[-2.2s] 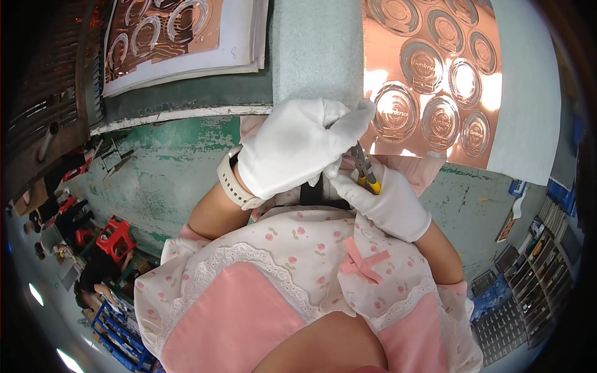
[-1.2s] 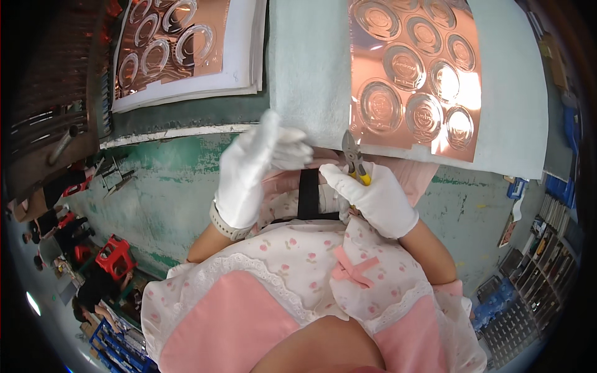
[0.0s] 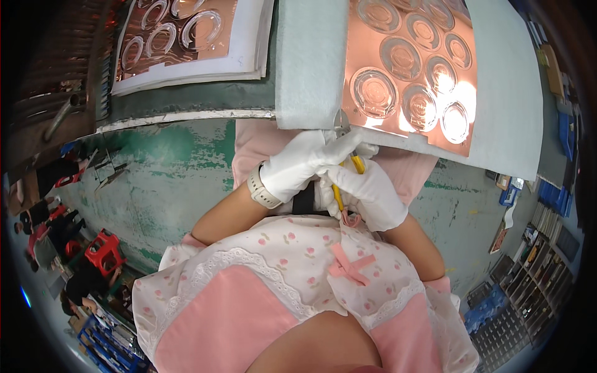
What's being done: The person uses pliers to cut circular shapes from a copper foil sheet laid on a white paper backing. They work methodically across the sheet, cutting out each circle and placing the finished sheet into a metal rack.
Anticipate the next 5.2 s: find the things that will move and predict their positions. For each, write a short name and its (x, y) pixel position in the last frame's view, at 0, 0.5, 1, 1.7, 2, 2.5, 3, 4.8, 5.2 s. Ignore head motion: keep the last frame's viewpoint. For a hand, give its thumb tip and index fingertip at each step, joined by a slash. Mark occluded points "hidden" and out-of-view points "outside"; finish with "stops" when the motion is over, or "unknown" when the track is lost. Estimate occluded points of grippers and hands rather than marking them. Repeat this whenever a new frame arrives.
yellow-handled cutting pliers: (346, 157) (343, 152) (346, 149) (347, 149) (349, 149) (340, 145) (339, 144) (493, 132) (496, 127)
copper foil sheet with embossed circles: (412, 54) (412, 54) (412, 54) (412, 54) (412, 54) (412, 54) (412, 54) (413, 36) (417, 38)
left hand: (352, 125)/(365, 155) (318, 112)/(365, 151) (332, 166)/(322, 105) (344, 170)/(335, 117) (369, 182)/(372, 152) (349, 153)/(354, 146) (359, 154)/(357, 148) (340, 142)/(323, 148) (347, 141)/(325, 155)
right hand: (324, 168)/(324, 181) (320, 165)/(319, 176) (322, 165)/(317, 158) (325, 161)/(320, 159) (328, 158)/(329, 164) (325, 166)/(330, 161) (326, 160)/(335, 155) (487, 128)/(475, 118) (488, 122)/(478, 116)

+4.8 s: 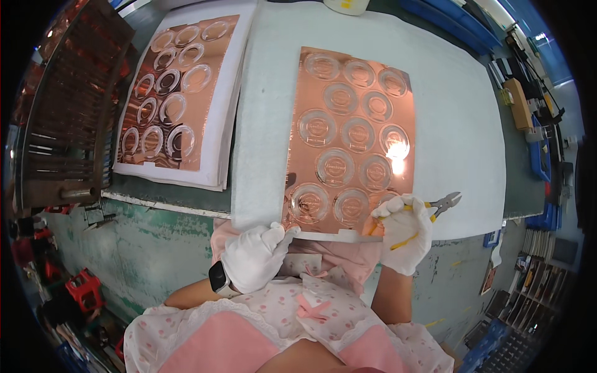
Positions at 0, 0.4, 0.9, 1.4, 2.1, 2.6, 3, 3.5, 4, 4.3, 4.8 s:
yellow-handled cutting pliers: (429, 209) (432, 204) (425, 206) (425, 206) (453, 213) (460, 211) (466, 201) (412, 235) (442, 235) (434, 225) (412, 204)
copper foil sheet with embossed circles: (353, 136) (356, 138) (347, 148) (347, 148) (349, 149) (364, 101) (488, 130) (335, 151) (333, 151) (339, 142) (333, 108)
left hand: (290, 233)/(276, 239) (294, 233)/(277, 245) (243, 201)/(275, 230) (259, 231)/(282, 226) (295, 171)/(299, 179) (295, 125)/(298, 105) (348, 97)/(393, 85) (257, 105)/(282, 84) (281, 233)/(278, 231) (295, 217)/(293, 225) (251, 140)/(247, 122)
right hand: (423, 206)/(411, 200) (423, 202)/(412, 198) (431, 199)/(416, 191) (431, 200)/(416, 191) (443, 207)/(433, 196) (452, 206)/(443, 198) (472, 197)/(459, 187) (395, 233)/(393, 228) (430, 229)/(429, 225) (425, 222)/(422, 217) (399, 213)/(391, 201)

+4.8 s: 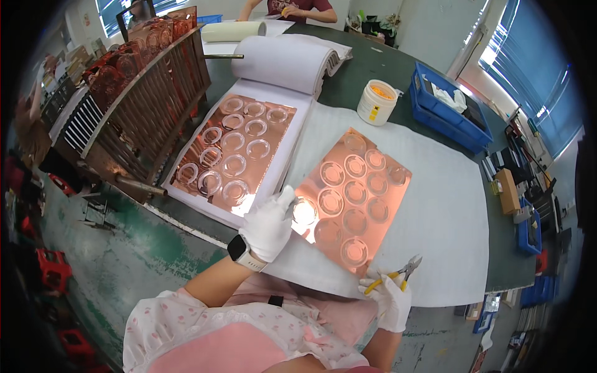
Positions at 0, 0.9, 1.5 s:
yellow-handled cutting pliers: (399, 274) (380, 289) (381, 292)
left hand: (290, 209)/(292, 195) (331, 291)/(348, 271) (331, 297)/(343, 285)
right hand: (389, 280)/(383, 273) (369, 286)/(376, 275) (376, 291)/(379, 279)

